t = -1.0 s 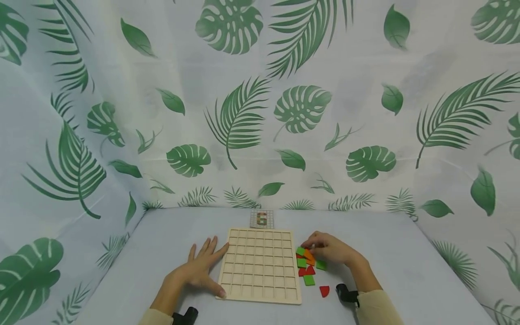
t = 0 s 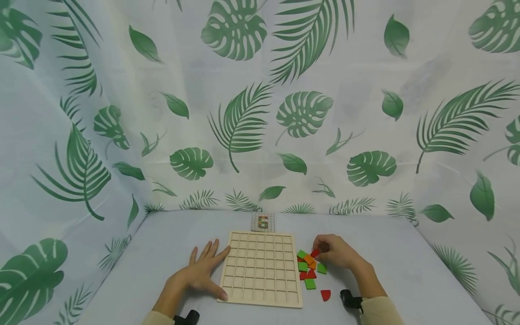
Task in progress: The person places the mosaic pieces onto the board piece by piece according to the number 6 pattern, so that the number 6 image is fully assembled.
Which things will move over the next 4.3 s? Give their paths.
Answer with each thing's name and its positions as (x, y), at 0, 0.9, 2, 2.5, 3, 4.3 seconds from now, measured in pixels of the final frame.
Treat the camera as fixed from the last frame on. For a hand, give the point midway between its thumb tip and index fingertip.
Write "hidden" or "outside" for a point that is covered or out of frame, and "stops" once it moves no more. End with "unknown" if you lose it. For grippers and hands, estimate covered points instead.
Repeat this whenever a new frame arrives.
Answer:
red quarter-circle mosaic piece: (315, 253) (287, 230) (259, 233) (255, 239) (253, 241) (252, 245)
right hand: (323, 253) (294, 227) (268, 229) (263, 233) (261, 237) (262, 243)

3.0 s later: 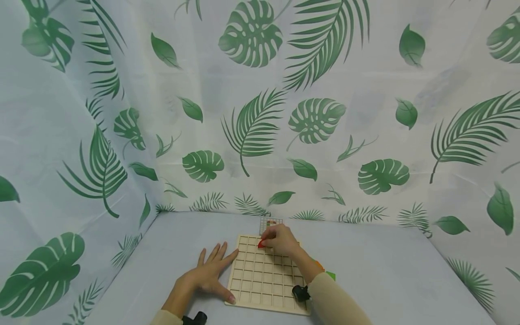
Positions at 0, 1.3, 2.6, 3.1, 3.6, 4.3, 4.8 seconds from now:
right hand: (270, 241) (270, 247) (270, 245) (289, 237) (305, 240) (318, 250) (322, 259)

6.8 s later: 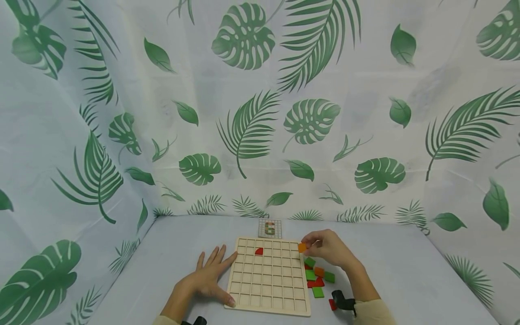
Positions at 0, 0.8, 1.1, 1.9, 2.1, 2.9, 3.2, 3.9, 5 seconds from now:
orange square mosaic piece: (302, 247) (283, 247) (279, 245) (271, 249) (272, 250) (268, 251) stops
right hand: (311, 247) (292, 246) (287, 244) (279, 248) (279, 249) (277, 252) (277, 252) (277, 251) (301, 245)

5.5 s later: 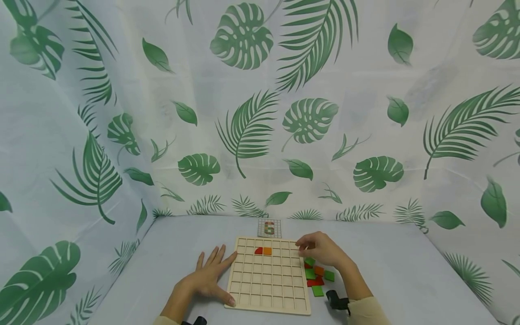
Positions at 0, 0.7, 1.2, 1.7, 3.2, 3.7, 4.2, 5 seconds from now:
red quarter-circle mosaic piece: (307, 266) (307, 266) (308, 264) (308, 266) (294, 243) (285, 243) (282, 242) (277, 250)
right hand: (306, 249) (313, 262) (315, 263) (315, 264) (301, 240) (291, 240) (289, 238) (283, 246)

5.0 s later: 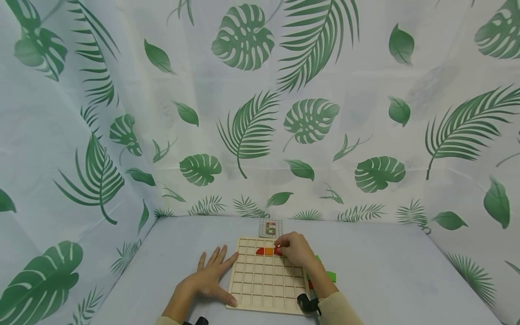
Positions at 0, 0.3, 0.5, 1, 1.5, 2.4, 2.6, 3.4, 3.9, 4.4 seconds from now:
right hand: (285, 246) (284, 247) (284, 248) (283, 251) (285, 256) (305, 243) (310, 244) (318, 253) (323, 259) (323, 258)

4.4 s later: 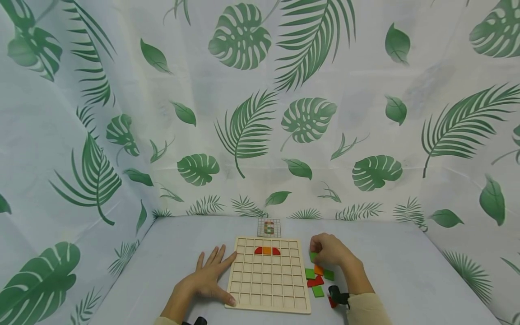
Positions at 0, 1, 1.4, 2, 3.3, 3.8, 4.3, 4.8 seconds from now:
green square mosaic piece: (314, 256) (303, 243) (296, 242) (285, 242) (262, 254) (259, 258) stops
right hand: (321, 257) (309, 243) (302, 243) (291, 243) (269, 255) (267, 258) stops

